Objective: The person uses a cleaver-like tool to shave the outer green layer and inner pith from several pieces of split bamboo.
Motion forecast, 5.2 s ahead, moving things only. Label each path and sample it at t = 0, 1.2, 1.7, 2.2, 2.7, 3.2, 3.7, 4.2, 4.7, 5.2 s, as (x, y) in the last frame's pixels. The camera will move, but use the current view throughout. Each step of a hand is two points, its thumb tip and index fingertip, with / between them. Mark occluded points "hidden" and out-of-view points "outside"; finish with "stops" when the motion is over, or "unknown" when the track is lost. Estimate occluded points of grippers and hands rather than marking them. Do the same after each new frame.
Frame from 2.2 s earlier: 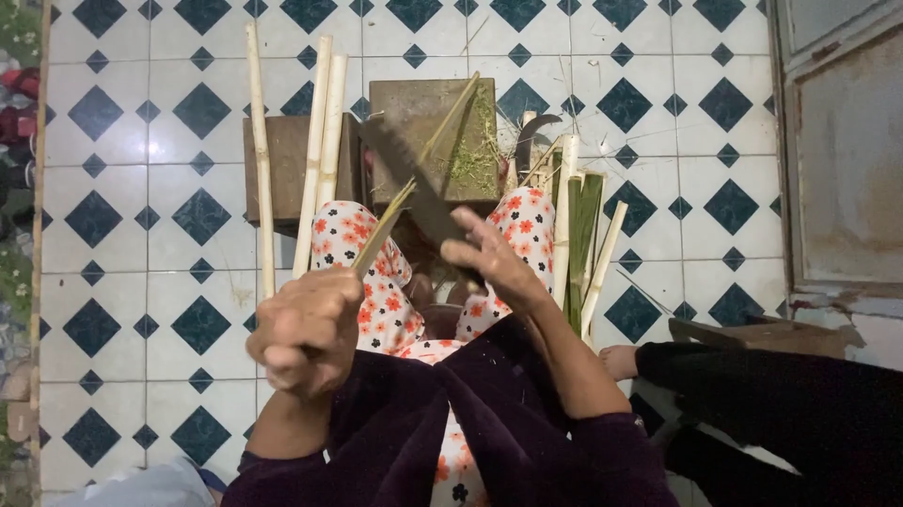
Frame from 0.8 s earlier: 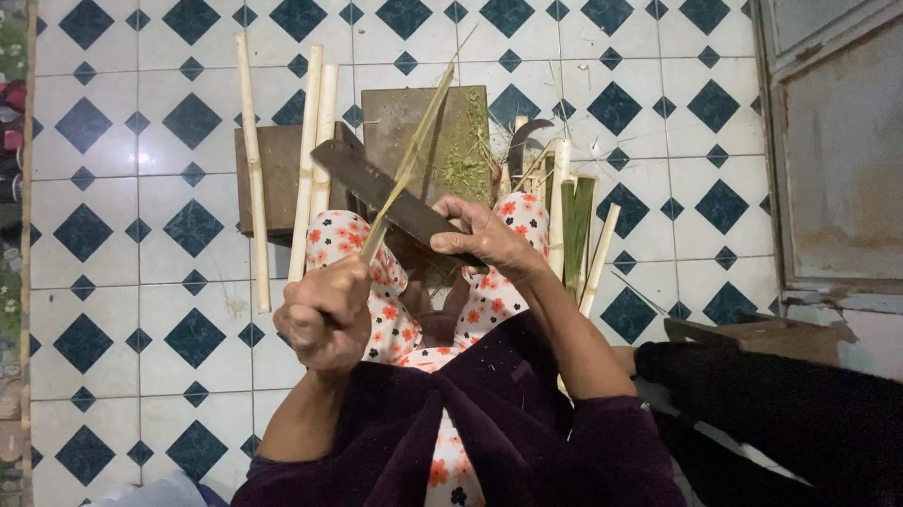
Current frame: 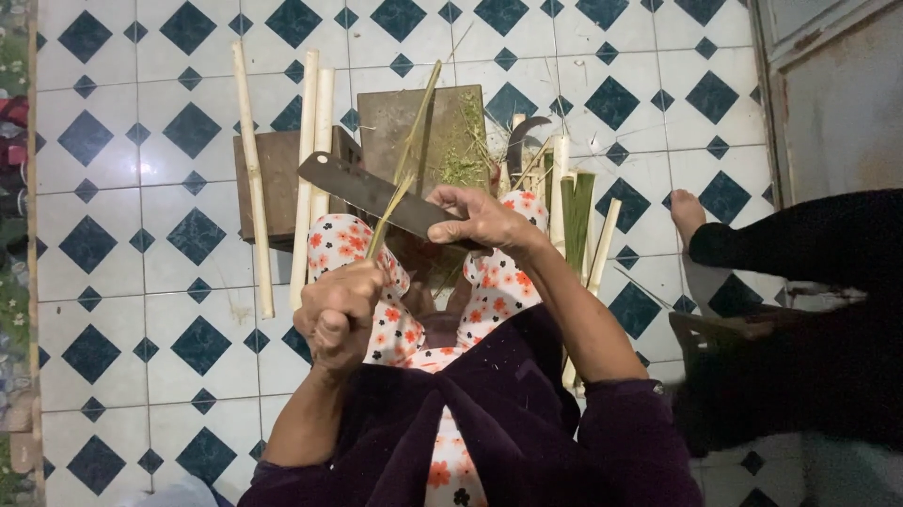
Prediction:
dark cleaver knife: (388, 201) (394, 195) (374, 206) (379, 204) (557, 188) (590, 158) (639, 75) (497, 54) (509, 182) (461, 213)
split bamboo piece with green skin: (397, 194) (362, 182) (377, 183) (376, 182) (427, 197) (461, 189) (492, 159) (420, 138) (236, 154) (230, 163)
left hand: (324, 323)/(365, 331) (220, 301)/(274, 311) (209, 284)/(260, 303) (182, 290)/(238, 303) (131, 288)/(189, 311) (122, 310)/(182, 326) (222, 288)/(260, 308) (428, 146)/(436, 125) (262, 155)/(270, 128) (245, 171)/(271, 139)
right hand: (429, 238)/(429, 219) (410, 239)/(422, 224) (401, 256)/(414, 231) (395, 250)/(398, 237) (515, 210)/(525, 192) (556, 167)/(558, 162) (579, 83)/(581, 84) (435, 100)/(436, 102) (498, 221)/(500, 204) (465, 255)/(471, 227)

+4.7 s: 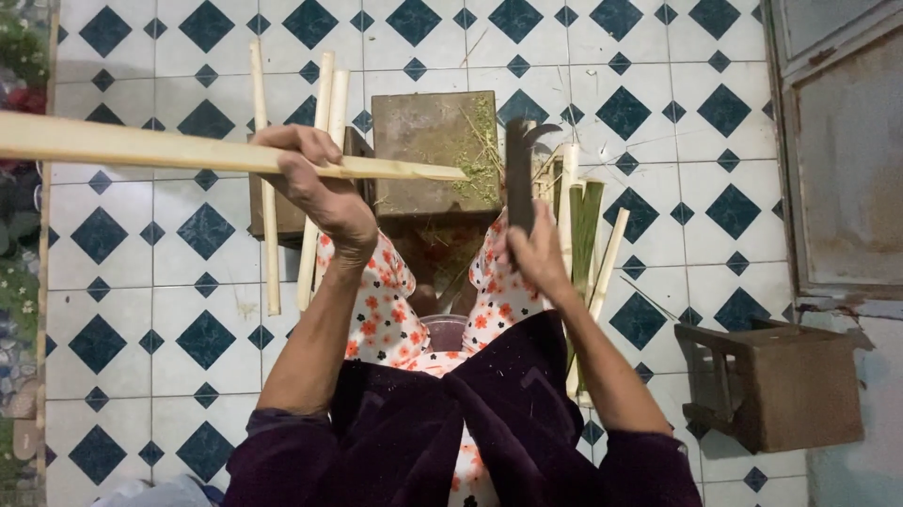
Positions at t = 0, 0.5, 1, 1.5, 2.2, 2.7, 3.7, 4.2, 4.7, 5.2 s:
dark cleaver knife: (519, 190) (470, 219) (429, 207) (428, 204) (434, 222) (394, 217) (520, 174) (370, 259) (515, 168) (446, 187)
split bamboo piece with green skin: (254, 158) (249, 168) (279, 228) (270, 236) (299, 240) (303, 255) (298, 276) (309, 279) (303, 287) (298, 302)
left hand: (279, 160)/(287, 134) (264, 176)/(289, 144) (225, 265)/(234, 212) (231, 273)/(238, 228) (268, 222)/(295, 232) (166, 340)/(219, 310) (85, 436)/(155, 384) (128, 411)/(191, 362) (120, 463)/(184, 401) (126, 499)/(185, 420)
right hand: (507, 228)/(510, 212) (473, 261)/(479, 233) (462, 262)/(433, 213) (463, 256)/(433, 210) (442, 250)/(440, 226) (417, 280)/(431, 235) (534, 183)/(519, 219) (413, 281)/(413, 265) (511, 204)/(517, 205) (484, 229)/(468, 211)

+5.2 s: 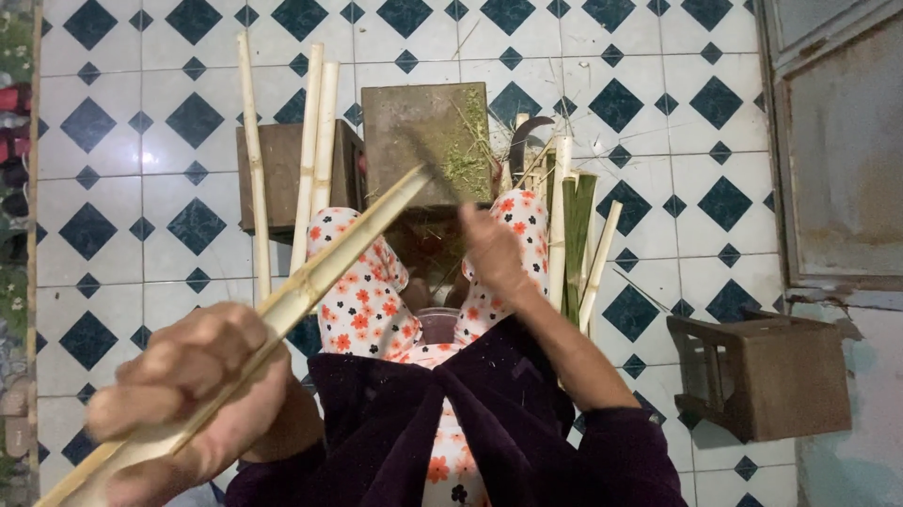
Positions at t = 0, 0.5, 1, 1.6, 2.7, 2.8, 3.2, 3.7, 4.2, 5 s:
dark cleaver knife: (444, 180) (531, 202) (518, 205) (451, 213) (400, 202) (392, 214) (391, 236) (413, 205) (408, 208) (417, 191)
split bamboo piece with green skin: (293, 296) (226, 233) (255, 204) (236, 233) (256, 274) (257, 276) (262, 274) (267, 273) (261, 271) (287, 254)
left hand: (116, 498)/(178, 417) (163, 254)/(196, 247) (207, 238)/(202, 185) (113, 274)/(74, 257) (144, 355)/(153, 324) (152, 358)/(129, 325) (162, 356)/(176, 323) (182, 350)/(136, 323) (172, 345)/(161, 316) (256, 297)/(288, 268)
right hand: (482, 222)/(466, 204) (519, 231)/(519, 218) (505, 243)/(504, 241) (461, 253)/(462, 235) (407, 231)/(418, 227) (407, 234)/(409, 237) (405, 246)/(407, 245) (440, 228)/(441, 232) (431, 237)/(439, 231) (443, 234)/(444, 224)

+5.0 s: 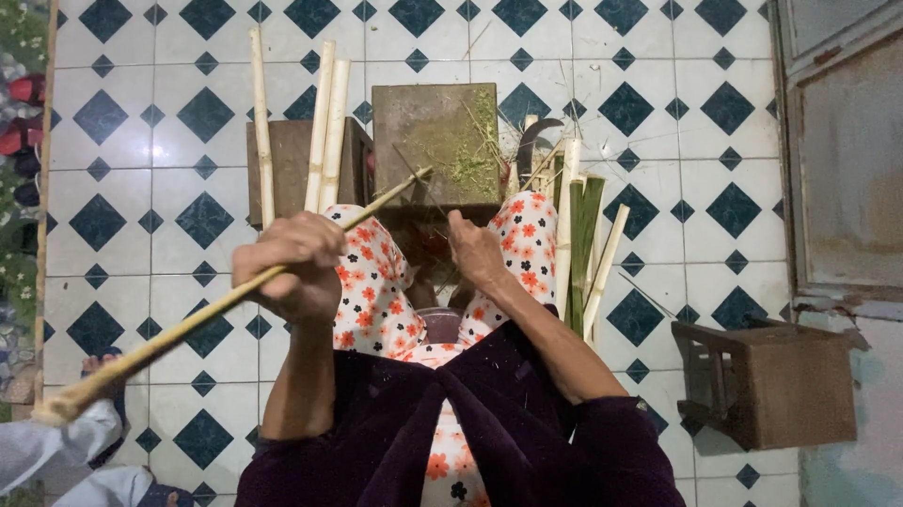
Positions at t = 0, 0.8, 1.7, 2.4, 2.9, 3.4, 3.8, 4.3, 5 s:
dark cleaver knife: (427, 193) (466, 176) (562, 193) (403, 223) (556, 151) (367, 249) (543, 155) (652, 159) (672, 175)
split bamboo piece with green skin: (303, 251) (309, 260) (342, 235) (346, 227) (344, 233) (351, 229) (344, 235) stops
left hand: (272, 292)/(304, 265) (135, 419)/(204, 332) (127, 288)/(168, 294) (139, 325)/(201, 343) (142, 376)/(199, 367) (177, 365)/(226, 365) (142, 376)/(198, 370) (118, 280)/(170, 301) (303, 248)/(299, 227)
right hand: (452, 236)/(453, 227) (486, 209)/(493, 215) (543, 225)/(539, 229) (446, 243)/(458, 247) (546, 190)/(540, 192) (417, 288)/(412, 236) (548, 185)/(521, 195) (568, 199)/(575, 233) (568, 211)/(558, 205)

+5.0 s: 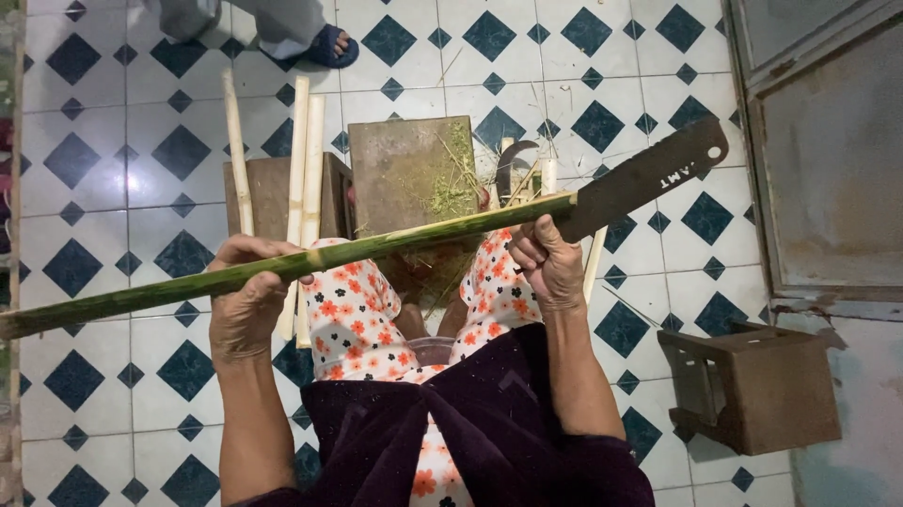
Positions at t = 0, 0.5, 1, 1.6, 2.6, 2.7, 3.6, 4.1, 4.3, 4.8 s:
dark cleaver knife: (635, 180) (597, 183) (573, 207) (513, 227) (351, 309) (364, 277) (377, 228) (422, 170) (435, 167) (546, 98)
split bamboo piece with green skin: (313, 261) (283, 235) (288, 222) (274, 188) (358, 180) (361, 183) (377, 196) (398, 227) (392, 238) (402, 287)
left hand: (275, 274)/(271, 253) (249, 234)/(239, 229) (297, 220)/(264, 199) (240, 191)/(238, 172) (337, 164)/(367, 153) (352, 168)/(376, 160) (358, 159)/(378, 161) (388, 207)/(386, 190) (383, 226)/(398, 221) (394, 264)/(405, 260)
right hand: (539, 220)/(530, 215) (510, 227)/(505, 222) (499, 240)/(508, 270) (528, 262)/(488, 257) (399, 326)/(390, 268) (409, 301)/(401, 246) (413, 260)/(421, 207) (442, 215)/(453, 170) (454, 211)/(464, 172) (555, 121)/(535, 129)

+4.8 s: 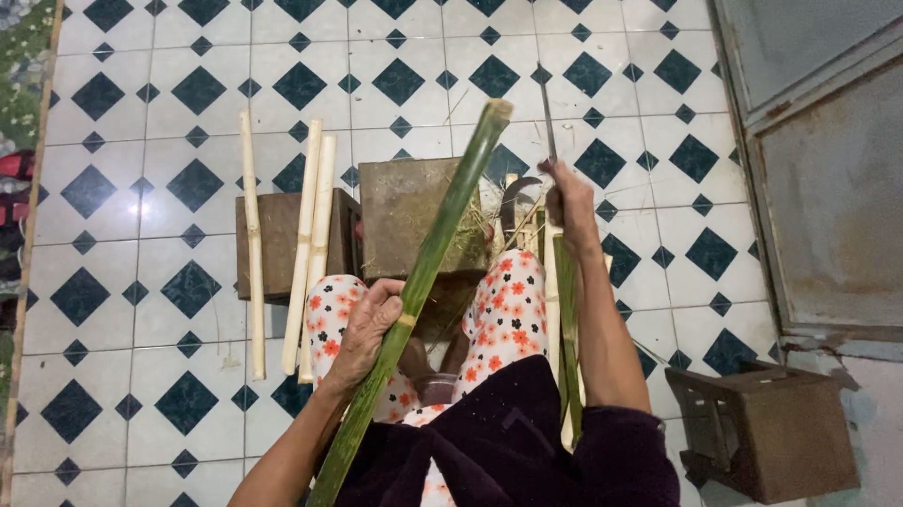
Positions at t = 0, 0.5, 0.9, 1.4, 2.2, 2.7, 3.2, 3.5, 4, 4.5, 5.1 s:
dark cleaver knife: (550, 141) (468, 232) (467, 199) (389, 334) (409, 290) (481, 217) (514, 205) (441, 258) (515, 193) (527, 194) (411, 321)
split bamboo piece with green skin: (408, 318) (418, 313) (442, 279) (426, 271) (414, 270) (418, 305) (406, 306) (400, 303) (400, 314) (401, 320) (424, 298)
left hand: (401, 296)/(412, 292) (435, 320)/(424, 288) (427, 358)/(441, 339) (382, 340)/(389, 363) (376, 353)/(378, 324) (379, 367)/(375, 355) (363, 372)/(347, 364) (361, 368)/(345, 356) (357, 383)/(340, 373) (354, 382)/(339, 370) (406, 369)/(406, 368)
right hand: (558, 162)/(540, 168) (493, 273)/(464, 233) (490, 244)/(465, 220) (414, 359)/(429, 311) (432, 314)/(449, 301) (483, 254)/(506, 240) (508, 239)/(536, 231) (453, 287)/(474, 264) (520, 225)/(541, 212) (533, 227)/(546, 217) (430, 349)/(448, 318)

